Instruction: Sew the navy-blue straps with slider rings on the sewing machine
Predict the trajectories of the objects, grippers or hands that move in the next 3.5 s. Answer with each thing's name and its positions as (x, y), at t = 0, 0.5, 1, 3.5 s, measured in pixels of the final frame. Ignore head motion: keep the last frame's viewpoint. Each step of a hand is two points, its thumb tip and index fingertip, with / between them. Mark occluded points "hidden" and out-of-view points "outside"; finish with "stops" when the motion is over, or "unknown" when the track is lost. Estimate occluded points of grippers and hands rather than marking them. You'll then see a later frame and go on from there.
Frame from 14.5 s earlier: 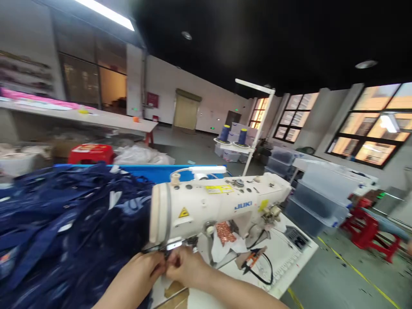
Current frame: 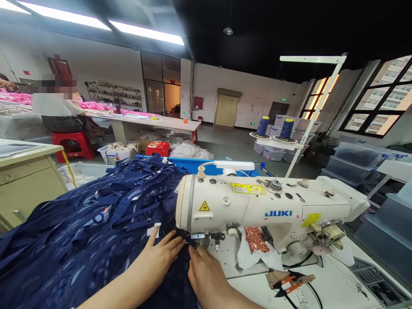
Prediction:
navy-blue garment with straps: (174, 270) (175, 269) (178, 273) (183, 272)
left hand: (172, 255)/(187, 247) (173, 229)/(186, 228) (183, 248)/(195, 234) (179, 249)/(193, 246)

